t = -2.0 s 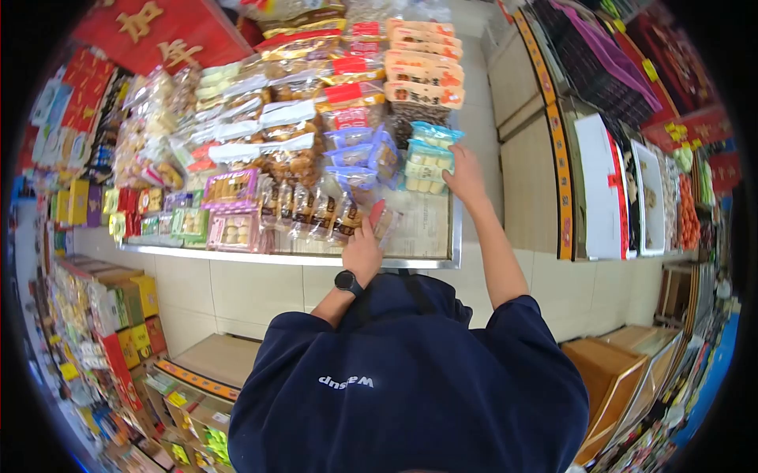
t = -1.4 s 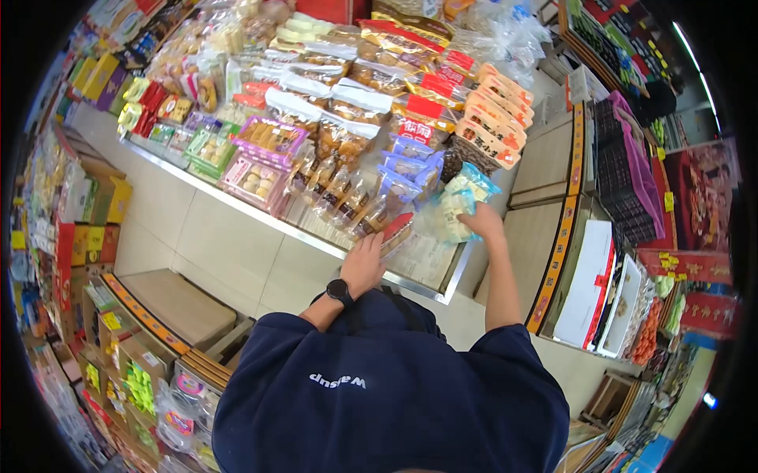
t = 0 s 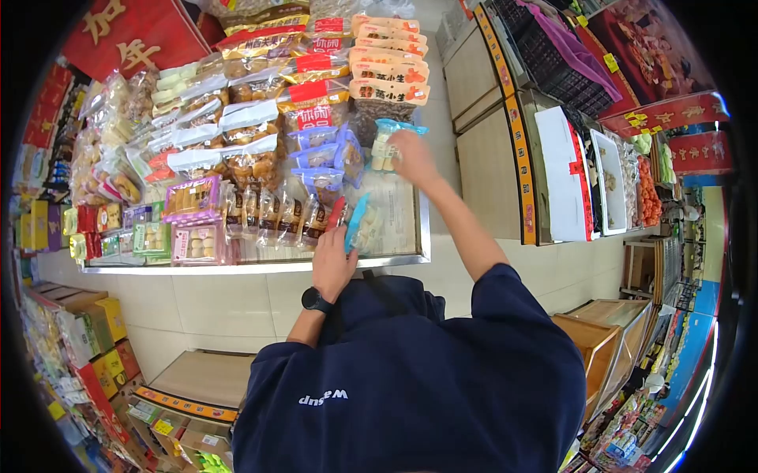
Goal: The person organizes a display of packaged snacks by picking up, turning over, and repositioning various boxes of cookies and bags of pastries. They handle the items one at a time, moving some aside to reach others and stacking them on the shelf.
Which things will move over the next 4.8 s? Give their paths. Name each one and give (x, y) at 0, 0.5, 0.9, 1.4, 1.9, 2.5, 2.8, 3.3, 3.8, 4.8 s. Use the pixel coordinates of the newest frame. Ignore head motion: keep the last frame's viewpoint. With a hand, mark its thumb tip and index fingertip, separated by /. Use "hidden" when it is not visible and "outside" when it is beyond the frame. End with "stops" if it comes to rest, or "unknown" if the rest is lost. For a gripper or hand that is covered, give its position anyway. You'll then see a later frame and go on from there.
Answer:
blue-edged pack of white pastries: (392, 144) (391, 158) (398, 224) (381, 237) (379, 227) stops
clear pastry pack with brown label: (233, 210) (233, 210) (233, 210) (233, 210) (233, 210) (231, 204) (223, 184) (402, 149) (393, 146) (394, 142)
clear pastry pack with brown label: (250, 213) (250, 213) (250, 213) (250, 213) (250, 213) (250, 213) (250, 213) hidden hidden (232, 205)
left hand: (352, 251)/(344, 228) (348, 254)/(339, 234) (350, 248)/(344, 228) (347, 249)/(341, 229) (326, 242)/(319, 228) (234, 223)/(226, 221) (207, 196)/(203, 190) (393, 131)/(391, 126) (391, 131)/(387, 124) (233, 224)/(224, 215)
right hand: (394, 160)/(388, 142) (405, 165)/(406, 151) (415, 216)/(403, 213) (391, 235)/(373, 231) (383, 226)/(369, 196) (399, 218)/(398, 186) (417, 225)/(422, 198) (431, 241)/(439, 217) (431, 263)/(437, 244) unknown

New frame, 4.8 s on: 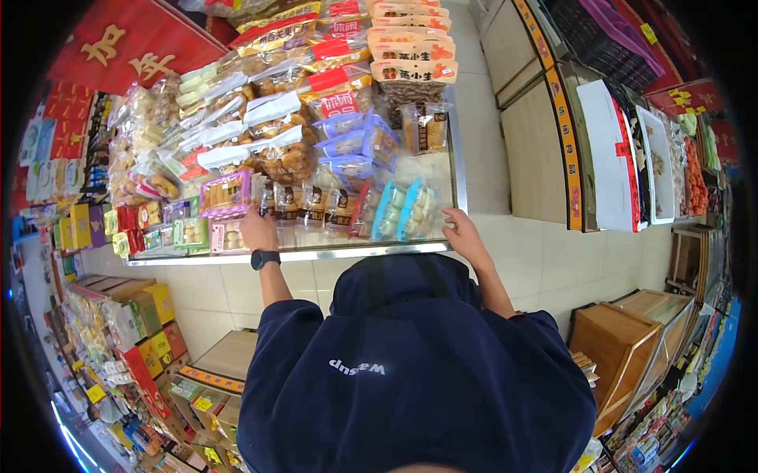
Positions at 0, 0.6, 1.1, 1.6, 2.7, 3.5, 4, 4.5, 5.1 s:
blue-edged pack of white pastries: (390, 212) (390, 212) (390, 212) (390, 212) (390, 212) (390, 212) (390, 212) (363, 216) (360, 216)
blue-edged pack of white pastries: (418, 210) (418, 210) (418, 210) (418, 210) (418, 210) (418, 210) (407, 212) (384, 216) (391, 218)
clear pastry pack with brown label: (264, 197) (268, 167) (437, 140) (438, 154) (430, 143) stops
clear pastry pack with brown label: (285, 203) (285, 203) hidden hidden (285, 200) (282, 199) (273, 200) (269, 202) (452, 168)
left hand: (265, 216)/(257, 208) (235, 179)/(232, 176) (429, 128)/(429, 123) (432, 138)/(432, 136) (279, 216)/(270, 206) (295, 214)/(282, 213) (277, 226)/(260, 205) (261, 226)/(249, 201) (428, 169)/(434, 150)

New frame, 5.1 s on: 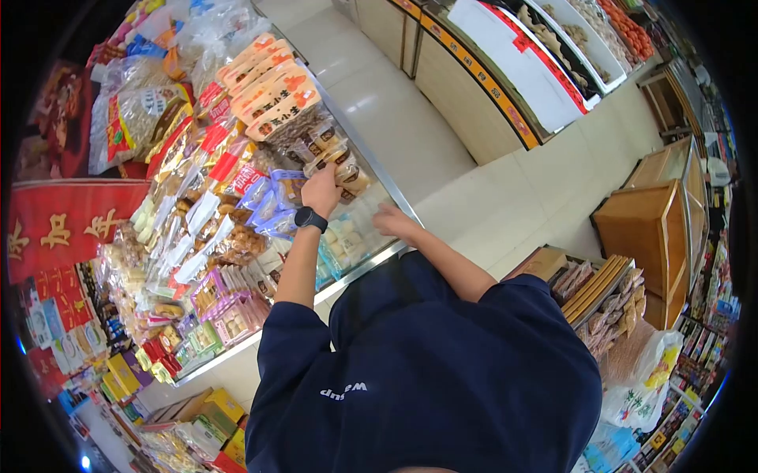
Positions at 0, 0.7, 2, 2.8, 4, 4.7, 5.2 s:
clear pastry pack with brown label: (259, 280) (259, 280) (223, 264) (357, 190) stops
clear pastry pack with brown label: (275, 271) (275, 271) (275, 271) (275, 271) (229, 295) (376, 209) (369, 211)
left hand: (340, 189)/(334, 170) (278, 267)/(265, 260) (230, 280)/(207, 264) (353, 207)/(341, 186) (238, 309)/(220, 306) (374, 221)/(362, 204) (294, 251)/(291, 249)
right hand: (373, 220)/(377, 208) (348, 180)/(350, 185) (376, 210)/(373, 210) (365, 190)/(356, 192) (386, 222)/(382, 223) (387, 219)/(379, 219) (374, 206)/(369, 205)

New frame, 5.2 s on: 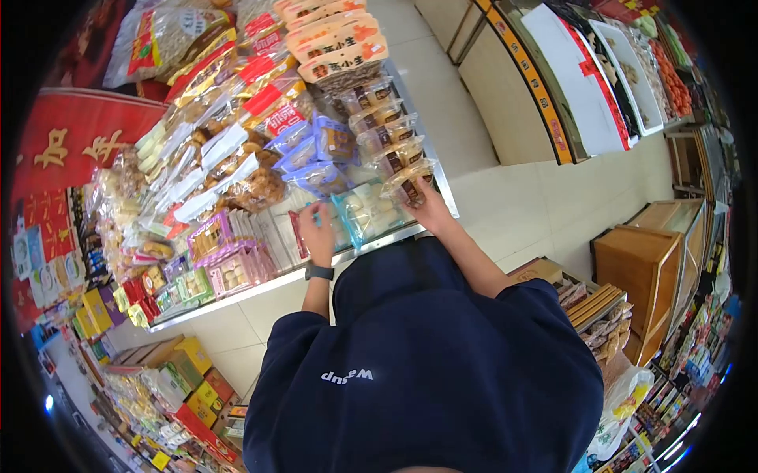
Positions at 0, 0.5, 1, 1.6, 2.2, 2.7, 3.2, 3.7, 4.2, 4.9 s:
blue-edged pack of white pastries: (338, 223) (330, 227) (307, 238) (263, 249) stops
blue-edged pack of white pastries: (368, 210) (360, 213) (326, 228) (300, 238) stops
red-edged snack pack: (301, 233) (307, 235) (288, 243) (231, 263) (378, 209) (432, 197) (420, 202) stops
lavender-edged pastry bag: (335, 141) (335, 141) (335, 141) (335, 141) (335, 141) (335, 141) (335, 141) (329, 130) (323, 203) (325, 200)
left hand: (324, 207)/(319, 204) (319, 230)/(317, 229) (303, 245)/(288, 244) (236, 272)/(219, 265) (367, 219)/(366, 201) (423, 205)/(423, 192) (319, 133)/(306, 131) (309, 109)/(301, 110) (303, 197)/(301, 191) (269, 228)/(251, 223)
right hand: (419, 178)/(411, 176) (377, 223)/(380, 206) (330, 254)/(343, 220) (332, 254)/(329, 240) (374, 232)/(368, 228) (423, 205)/(415, 204) (421, 215)/(414, 214) (417, 228)/(410, 226) (346, 228)/(338, 226) (328, 206)/(326, 209)

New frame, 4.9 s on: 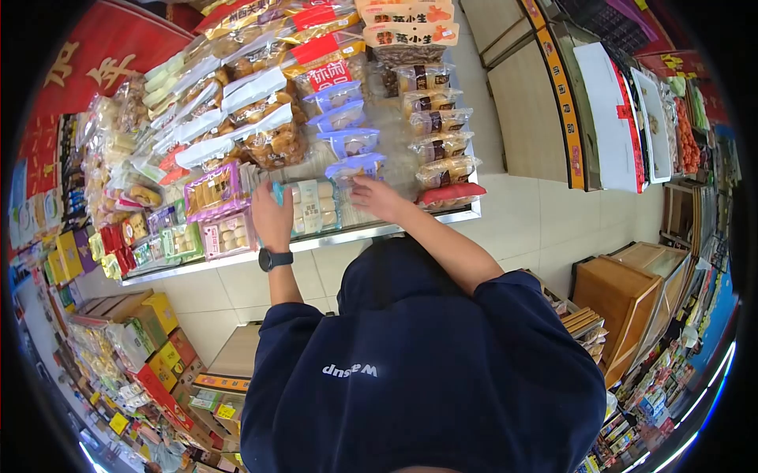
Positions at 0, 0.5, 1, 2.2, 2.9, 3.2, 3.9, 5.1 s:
blue-edged pack of white pastries: (287, 209) (287, 209) (287, 209) (302, 211) (364, 217) (383, 203) (370, 207) (390, 200)
blue-edged pack of white pastries: (315, 206) (305, 208) (336, 210) (363, 187) (363, 187) (363, 187) (363, 187) (388, 178)
lavender-edged pastry bag: (355, 171) (357, 168) (357, 168) (357, 168) (357, 168) (357, 168) (357, 168) (387, 157)
lavender-edged pastry bag: (351, 143) (351, 143) (351, 143) (351, 143) (351, 143) (351, 143) (352, 145) (387, 131)
lavender-edged pastry bag: (339, 119) (339, 119) (339, 119) (339, 119) (339, 119) (339, 119) (341, 119) (379, 105)
lavender-edged pastry bag: (333, 98) (333, 98) (333, 98) (333, 98) (333, 98) (333, 98) (335, 98) (379, 81)
left hand: (291, 190)/(270, 181) (305, 219)/(277, 209) (320, 220)/(323, 196) (301, 213)/(276, 204) (356, 217)/(364, 204) (375, 211)/(379, 199) (310, 130)/(326, 119) (338, 169)/(354, 155)
right hand: (357, 178)/(351, 181) (367, 209)/(362, 213) (369, 229)/(365, 227) (367, 211)/(363, 212) (384, 219)/(377, 220) (388, 213)/(384, 210) (376, 211)/(373, 205) (399, 208)/(395, 204)

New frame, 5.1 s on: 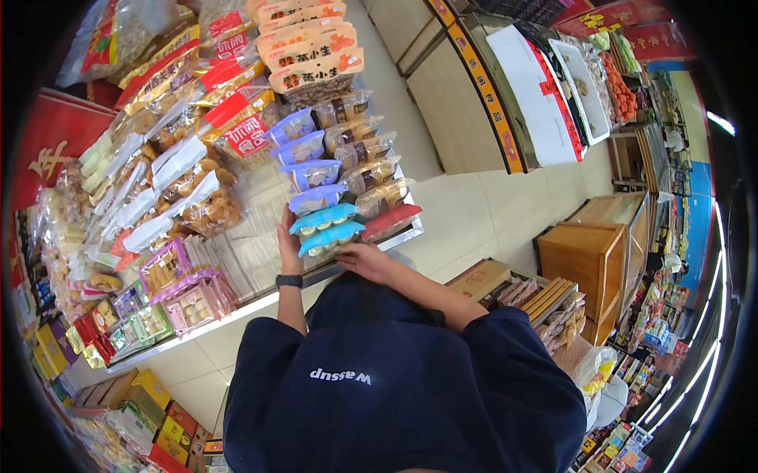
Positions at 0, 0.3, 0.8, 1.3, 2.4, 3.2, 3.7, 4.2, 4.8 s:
purple cookie box: (165, 268) (165, 268) (165, 268) (165, 268) (160, 277) (252, 227) (274, 198) (262, 208) (259, 214)
pale clear cookie box: hidden hidden hidden hidden hidden (178, 265) (179, 262) (179, 263) (174, 289)
left hand: (275, 223)/(287, 205) (297, 222)/(306, 206) (285, 161)/(301, 150) (266, 227)/(263, 211) (149, 279)/(138, 277) (160, 272)/(149, 267) (168, 274)/(148, 268) (167, 274)/(144, 266) (157, 296)/(154, 281)
right hand: (342, 247)/(338, 243) (346, 252)/(340, 247) (366, 269)/(360, 265) (336, 274)/(328, 271) (178, 285)/(177, 265) (262, 250)/(262, 240) (281, 211)/(282, 206) (282, 215)/(288, 208) (244, 281)/(242, 264)

